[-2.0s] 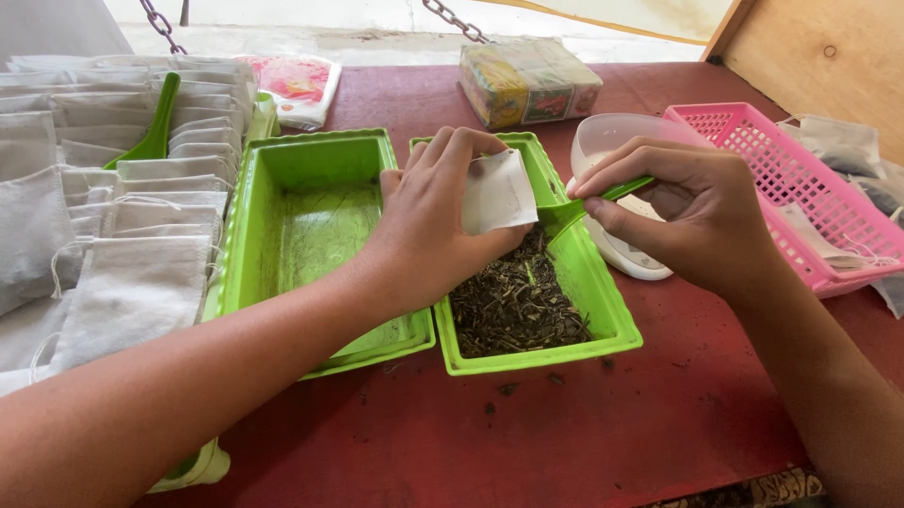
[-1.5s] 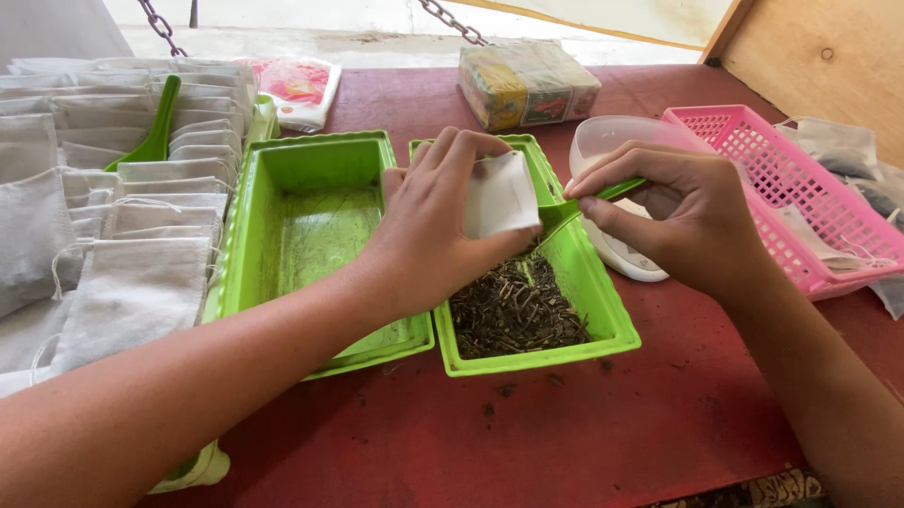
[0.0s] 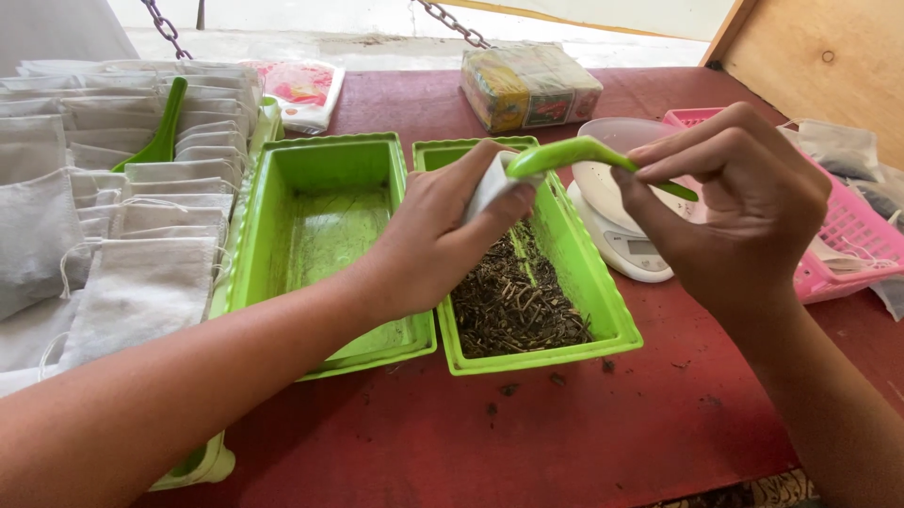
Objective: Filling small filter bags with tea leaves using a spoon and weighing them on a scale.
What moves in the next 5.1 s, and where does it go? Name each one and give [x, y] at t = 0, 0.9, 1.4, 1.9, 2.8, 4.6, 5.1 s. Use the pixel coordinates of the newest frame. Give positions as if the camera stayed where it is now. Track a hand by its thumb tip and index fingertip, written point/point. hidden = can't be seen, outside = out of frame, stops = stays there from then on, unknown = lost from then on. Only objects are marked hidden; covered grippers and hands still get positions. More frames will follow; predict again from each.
green plastic spoon: [586, 148] [535, 251] stops
white drawstring filter bag: [492, 189] [517, 197] [530, 226] [563, 172] [539, 144] [679, 162] [655, 171]
left hand: [533, 192]/[524, 200] [539, 174]/[512, 165] [540, 182]/[543, 184] [541, 229]/[531, 213] [535, 209]/[516, 213] unknown
right hand: [610, 152]/[647, 179] [570, 222]/[565, 173] [556, 234]/[560, 208] [576, 206]/[573, 133] [570, 209]/[579, 210] [686, 176]/[692, 175] [680, 176]/[679, 166]

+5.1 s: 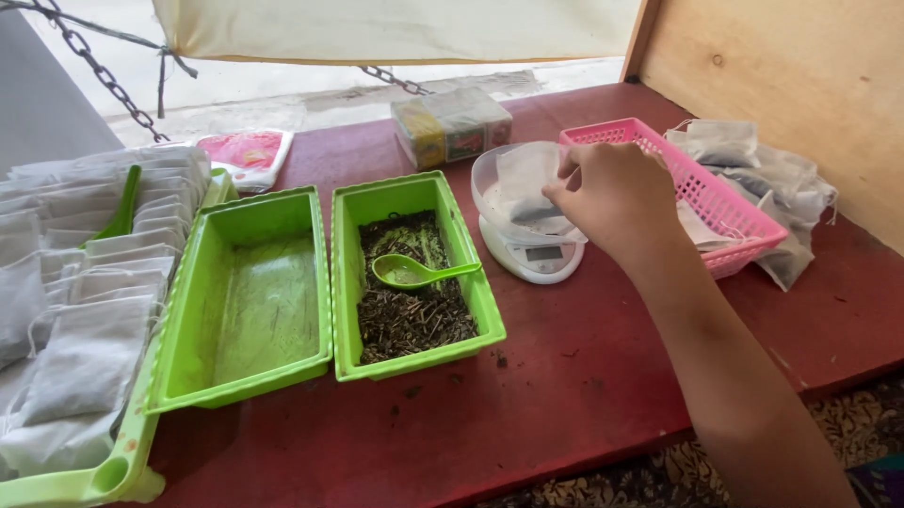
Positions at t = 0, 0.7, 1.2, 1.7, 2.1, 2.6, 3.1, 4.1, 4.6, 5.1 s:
white drawstring filter bag: [531, 192] [535, 206] [534, 206] [530, 200] [527, 203] [525, 204] stops
left hand: outside [527, 181]/[515, 208] [511, 173]/[514, 195] [511, 177]/[515, 204] [513, 182]/[507, 204] [511, 178]/[516, 208] [512, 182]/[513, 213] [500, 163]/[493, 189] [507, 172]/[502, 189] [506, 174]/[503, 196]
right hand: [557, 193]/[560, 183] [551, 189]/[554, 190] [537, 178]/[545, 175] [543, 192]/[543, 194] [537, 193]/[541, 195] [535, 194]/[535, 193] [534, 194]/[535, 193] [536, 178]/[538, 174] [540, 181]/[544, 181] [542, 181]/[546, 181]

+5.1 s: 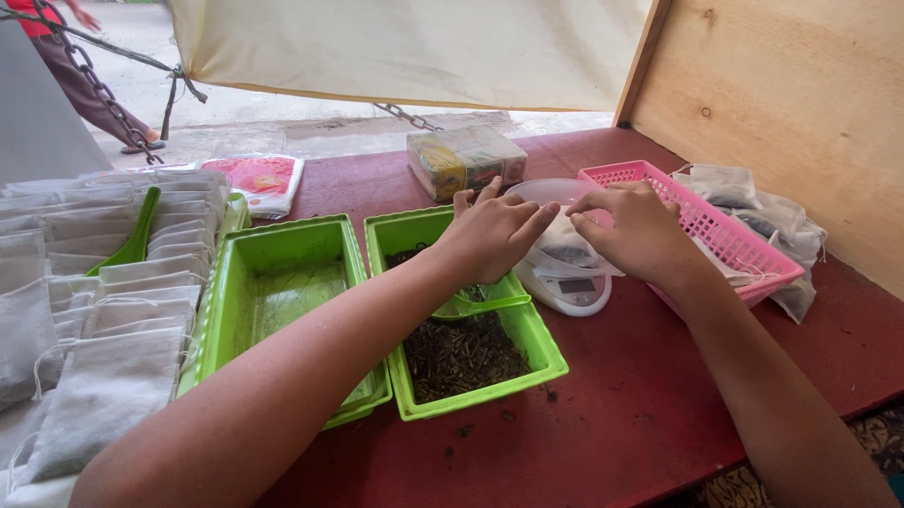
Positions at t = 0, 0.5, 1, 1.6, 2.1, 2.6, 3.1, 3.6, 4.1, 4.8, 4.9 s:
white drawstring filter bag: [564, 241] [564, 241] [566, 236] [564, 172] [368, 267] outside [8, 394] [16, 400] stops
left hand: [556, 209]/[540, 230] [554, 210]/[539, 231] [559, 211]/[540, 225] [570, 158]/[567, 146] [372, 290]/[352, 264] outside outside outside [16, 453]/[36, 430] [611, 187]/[598, 183] [656, 174]/[626, 183]
right hand: [575, 216]/[575, 216] [572, 214]/[572, 218] [580, 211]/[578, 221] [597, 160]/[604, 150] [420, 273]/[440, 250] [49, 346]/[21, 329] [37, 403]/[26, 421] [46, 425]/[7, 417] [361, 184]/[354, 182] [670, 220]/[631, 211] [677, 219]/[627, 212]

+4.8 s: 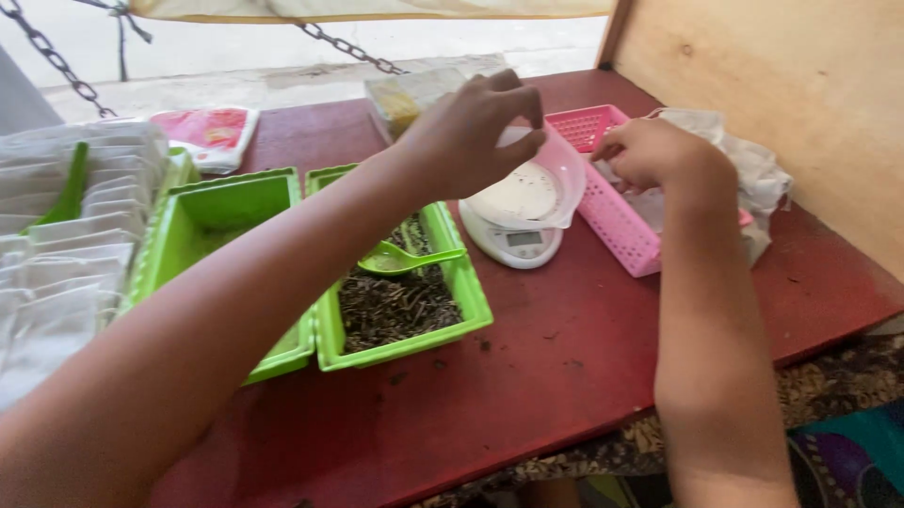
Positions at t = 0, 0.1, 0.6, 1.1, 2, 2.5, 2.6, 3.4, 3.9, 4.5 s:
white drawstring filter bag: hidden hidden hidden [610, 154] [427, 141] [301, 228] [302, 248] [308, 252] [309, 226] [331, 228]
left hand: [547, 135]/[538, 131] [599, 120]/[575, 131] [615, 130]/[637, 124] [602, 106]/[580, 133] [431, 108]/[407, 132] [261, 166]/[263, 165] [293, 191]/[279, 162] [309, 204]/[309, 206] [340, 250]/[311, 177] [356, 284]/[336, 166]
right hand: [624, 171]/[590, 161] [632, 170]/[587, 163] [620, 182]/[616, 176] [644, 141]/[633, 160] [455, 116]/[462, 82] [344, 221]/[362, 210] [334, 227]/[357, 219] [343, 224]/[335, 227] [360, 225]/[338, 226] [357, 228]/[340, 226]

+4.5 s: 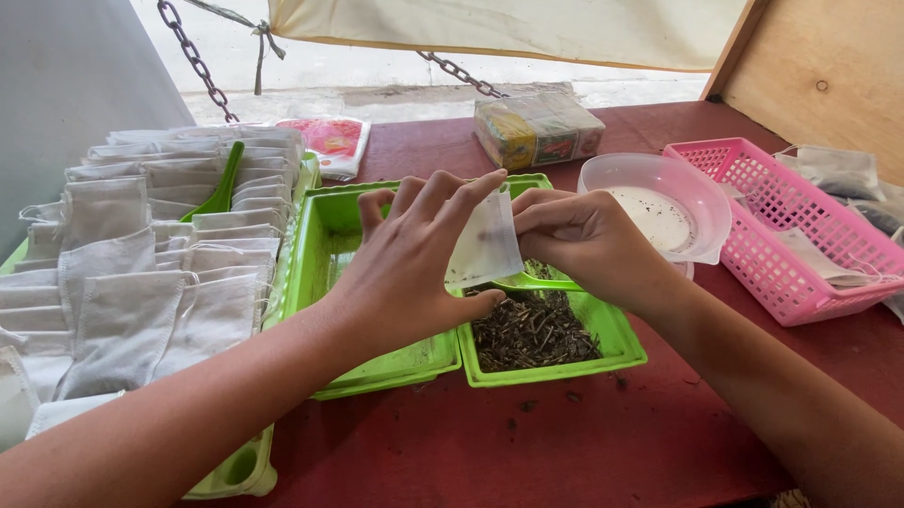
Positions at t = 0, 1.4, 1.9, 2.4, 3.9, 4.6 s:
green plastic spoon: [534, 282] [534, 282] [534, 282] [534, 282] [507, 201] [510, 208]
white drawstring filter bag: [483, 243] [483, 260] [479, 255] [481, 256] [443, 216] [449, 226]
left hand: [498, 302]/[504, 180] [502, 309]/[510, 197] [493, 298]/[508, 194] [496, 299]/[512, 202] [445, 228]/[451, 205] [468, 250]/[450, 206]
right hand: [507, 244]/[490, 241] [499, 255]/[483, 249] [494, 262]/[479, 240] [504, 248]/[509, 263] [532, 222]/[496, 184] [530, 222]/[513, 197]

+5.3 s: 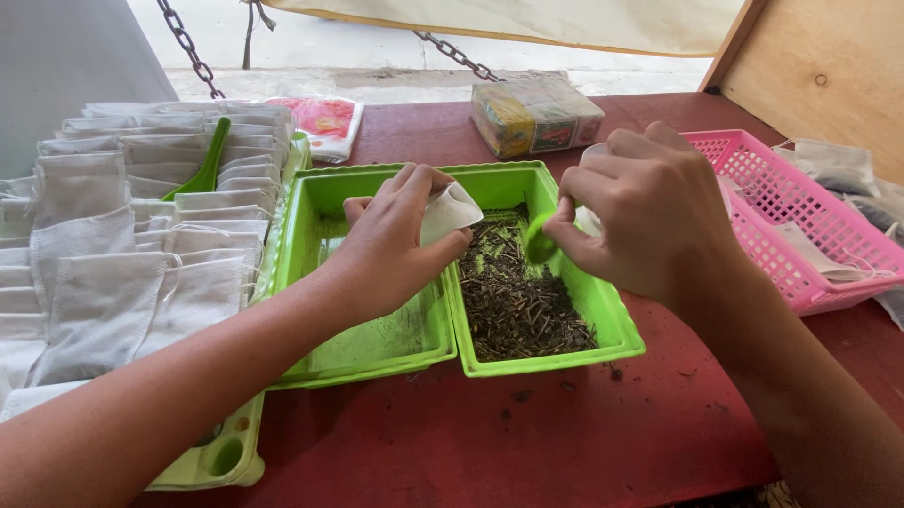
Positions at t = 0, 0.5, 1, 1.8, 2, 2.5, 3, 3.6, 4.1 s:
green plastic spoon: [548, 233] [513, 194] [531, 222] [541, 229] [547, 237] [516, 187] [510, 191] [528, 193] [520, 194]
white drawstring filter bag: [448, 213] [447, 213] [447, 215] [462, 229] [465, 224] [480, 251] [469, 249] [472, 250] [468, 244]
left hand: [466, 235]/[453, 200] [465, 233]/[451, 201] [466, 237]/[452, 198] [475, 254]/[472, 209] [477, 253]/[478, 206] [482, 279]/[494, 225] [472, 277]/[491, 225] [477, 276]/[492, 230] [474, 272]/[487, 219]
right hand: [561, 202]/[582, 209] [551, 201]/[517, 183] [549, 200]/[551, 200] [542, 195]/[564, 208] [550, 206]/[571, 220] [528, 182]/[530, 176] [546, 209]/[521, 187] [556, 203]/[547, 194] [555, 217]/[539, 200]

